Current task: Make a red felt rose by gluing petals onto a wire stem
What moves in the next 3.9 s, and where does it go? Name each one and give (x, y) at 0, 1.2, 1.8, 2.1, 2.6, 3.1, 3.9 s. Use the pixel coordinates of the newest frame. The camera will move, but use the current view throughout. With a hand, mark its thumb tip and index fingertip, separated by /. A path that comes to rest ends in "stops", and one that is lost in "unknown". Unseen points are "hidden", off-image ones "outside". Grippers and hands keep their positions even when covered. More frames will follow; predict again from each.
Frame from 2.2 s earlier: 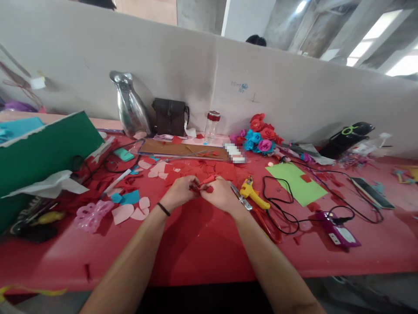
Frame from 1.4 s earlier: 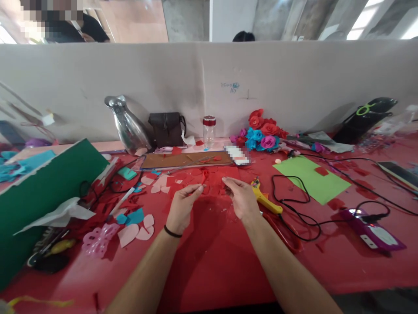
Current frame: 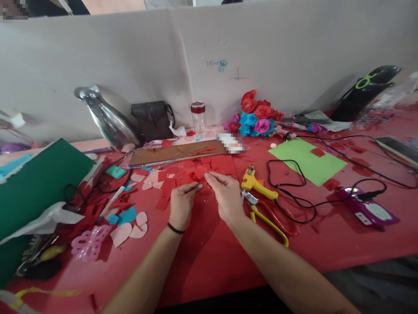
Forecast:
left hand: (206, 187)/(203, 185) (203, 186)/(201, 184) (199, 188)/(202, 184) (197, 189)/(203, 185) (196, 189)/(204, 186) (196, 188)/(202, 183) (193, 182)/(190, 181)
right hand: (206, 175)/(204, 172) (207, 182)/(203, 176) (199, 183)/(198, 179) (197, 185)/(198, 180) (199, 184)/(199, 184) (199, 186)/(200, 177) (194, 189)/(195, 189)

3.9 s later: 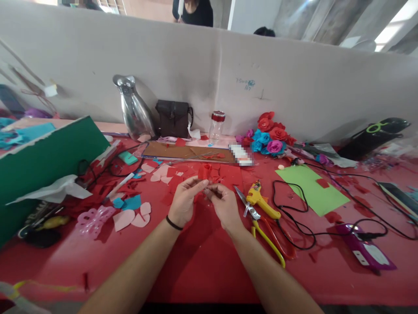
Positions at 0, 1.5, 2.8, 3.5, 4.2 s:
left hand: (207, 184)/(203, 183) (209, 185)/(205, 184) (210, 184)/(211, 187) (213, 188)/(210, 184) (205, 183)/(203, 184)
right hand: (205, 191)/(204, 191) (205, 190)/(200, 191) (207, 191)/(202, 189) (208, 190)/(203, 190) (258, 203)/(257, 191)

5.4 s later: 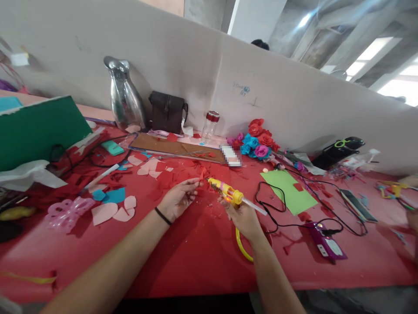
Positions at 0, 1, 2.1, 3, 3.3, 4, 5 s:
yellow hot glue gun: (227, 192) (220, 193) (257, 200) stops
left hand: (198, 186)/(198, 181) (198, 187)/(199, 181) (196, 183)/(193, 176) (198, 182)/(195, 182) (198, 182)/(197, 182) (207, 192)/(201, 172) (200, 185)/(196, 182)
right hand: (222, 200)/(220, 202) (214, 201)/(220, 203) (210, 183)/(206, 183) (203, 186)/(200, 191) (202, 188)/(199, 192) (201, 188)/(196, 187) (202, 187)/(197, 185)

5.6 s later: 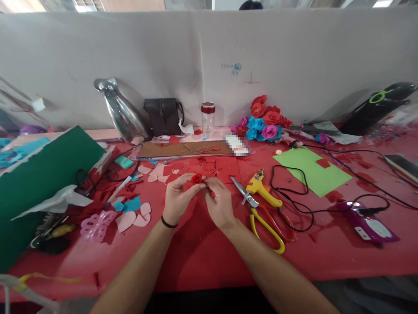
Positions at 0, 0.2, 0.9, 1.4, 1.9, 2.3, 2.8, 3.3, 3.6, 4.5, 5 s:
red felt rose on a wire stem: (197, 179) (195, 181) (222, 165) (242, 162) (272, 154) (244, 159) (213, 168) (222, 169) (216, 170) (206, 184) (219, 172)
red felt petal: hidden hidden hidden hidden hidden (167, 183) (198, 182) (200, 183) (199, 184) (193, 186) (185, 180)
left hand: (204, 186)/(202, 180) (206, 187)/(206, 181) (182, 172)/(185, 177) (188, 182)/(187, 183) (175, 178)/(171, 171) (171, 181)/(166, 176) (198, 187)/(195, 184) (180, 172)/(181, 166) (197, 185)/(198, 175) (191, 183)/(188, 181) (183, 174)/(180, 179)
right hand: (204, 187)/(196, 184) (203, 187)/(195, 186) (217, 177)/(217, 179) (231, 175)/(231, 179) (256, 168)/(253, 174) (236, 174)/(235, 177) (206, 181)/(208, 183) (207, 181)/(209, 184) (203, 184)/(205, 188) (204, 188)/(201, 188) (205, 183)/(204, 187)

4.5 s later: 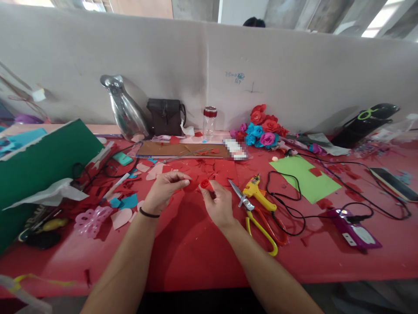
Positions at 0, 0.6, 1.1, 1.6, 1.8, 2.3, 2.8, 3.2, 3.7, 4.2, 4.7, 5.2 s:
red felt rose on a wire stem: (205, 185) (219, 173) (218, 174) (217, 176) (222, 176) (224, 172) (214, 172) (205, 173) (202, 172) (202, 173) (197, 174) (196, 177)
red felt petal: (192, 186) (185, 180) (200, 186) (200, 187) (202, 185) (203, 186) (197, 185) (197, 183) (198, 179) (198, 176) hidden hidden
left hand: (191, 182)/(188, 181) (184, 174)/(180, 178) (197, 181)/(198, 183) (174, 174)/(175, 170) (173, 177)/(176, 166) (203, 184)/(202, 179) (194, 176)/(191, 178) (199, 177)/(193, 176) (196, 177)/(195, 178) (201, 180)/(195, 178) (194, 179)/(194, 181) (199, 187)/(197, 188)
right hand: (203, 188)/(200, 188) (204, 183)/(203, 188) (203, 182)/(205, 191) (205, 181)/(208, 194) (208, 180)/(211, 194) (208, 180)/(212, 191) (209, 182)/(203, 186) (201, 185)/(197, 193) (201, 185)/(197, 193) (200, 185)/(198, 195) (196, 188)/(192, 197) (195, 190)/(191, 201)

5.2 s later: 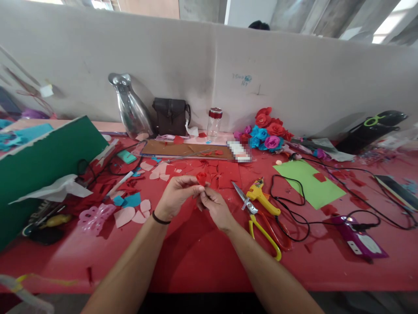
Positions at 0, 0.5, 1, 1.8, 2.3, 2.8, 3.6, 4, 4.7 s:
red felt rose on a wire stem: (201, 178) (204, 186) (198, 173) (212, 179) (221, 200) (236, 212) (232, 216) (232, 216) hidden
yellow hot glue gun: (260, 197) (260, 197) (260, 197) (270, 189) (273, 186) stops
yellow-handled scissors: (252, 215) (252, 215) (252, 215) (252, 215) (252, 215) (277, 221) (269, 229) stops
left hand: (205, 189)/(203, 189) (208, 195)/(205, 194) (203, 181)/(204, 182) (213, 188)/(211, 191) (236, 214)/(234, 216) (244, 223)/(236, 215) (215, 208)/(220, 197) (173, 190)/(170, 185) (176, 190)/(183, 194)
right hand: (200, 191)/(196, 201) (201, 193)/(192, 197) (239, 195)/(237, 184) (282, 195)/(275, 187) (268, 206)/(265, 196) (287, 237)/(281, 223) (236, 184)/(235, 186) (242, 172)/(243, 170) (199, 213)/(192, 205)

